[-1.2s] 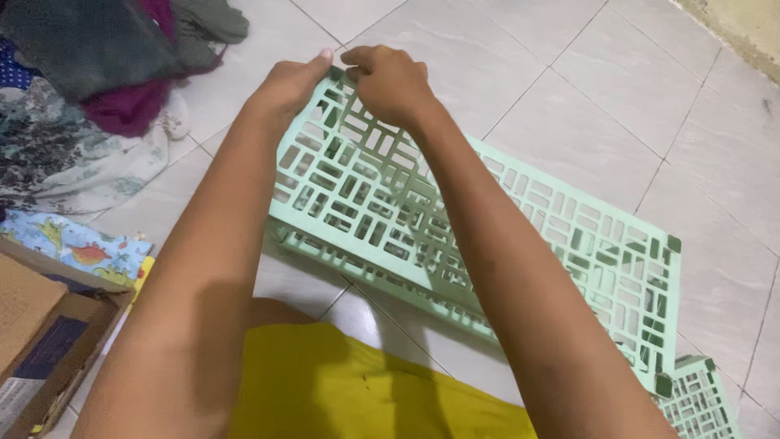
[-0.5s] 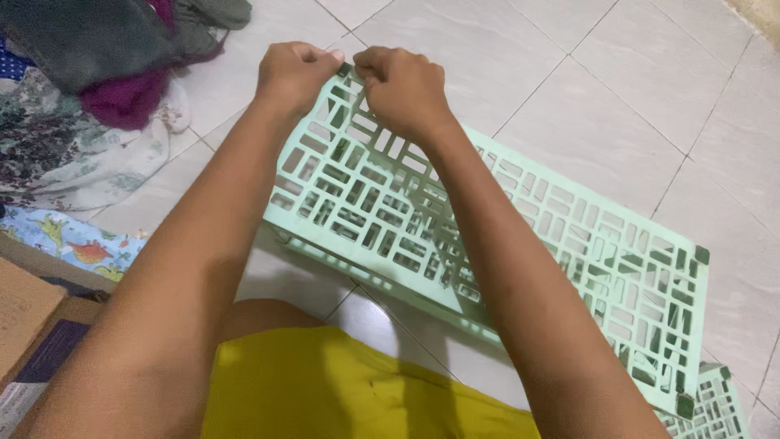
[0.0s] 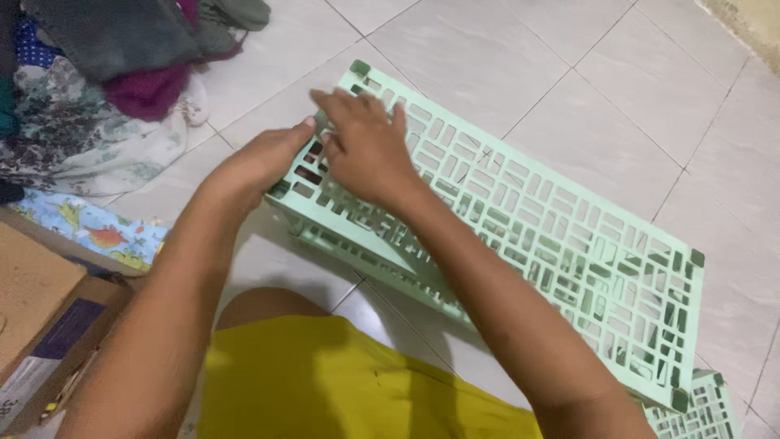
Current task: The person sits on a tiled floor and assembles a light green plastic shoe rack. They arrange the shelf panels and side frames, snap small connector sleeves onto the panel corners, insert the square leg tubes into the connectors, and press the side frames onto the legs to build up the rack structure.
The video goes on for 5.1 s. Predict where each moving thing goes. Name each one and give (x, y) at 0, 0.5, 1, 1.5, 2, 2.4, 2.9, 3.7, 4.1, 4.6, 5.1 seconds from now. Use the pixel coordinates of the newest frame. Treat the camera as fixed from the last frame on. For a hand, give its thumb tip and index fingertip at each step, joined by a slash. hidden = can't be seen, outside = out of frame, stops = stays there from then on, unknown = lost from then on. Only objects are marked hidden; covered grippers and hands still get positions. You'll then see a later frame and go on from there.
light green plastic shoe rack: (485, 232) (490, 234) (495, 236) (487, 227) (527, 222) stops
light green square leg tube: hidden hidden hidden hidden (671, 300) (671, 300) (671, 300) (643, 323) (762, 329) outside outside
left hand: (308, 121)/(323, 148) (297, 148)/(301, 170) (305, 139)/(294, 141) (449, 227)/(447, 215) outside (705, 438)/(721, 437) (678, 398)/(696, 391) (651, 398)/(670, 394) (668, 353)/(699, 337) (691, 293)/(698, 268) (709, 256)/(721, 229)
right hand: (330, 140)/(317, 93) (306, 162)/(295, 117) (341, 182)/(331, 135) (515, 268)/(526, 232) (746, 383)/(754, 360) (643, 351)/(645, 331) (622, 326)/(642, 303) (606, 342)/(647, 322) (696, 339)/(711, 318) (755, 273)/(773, 252) (709, 245)/(738, 220)

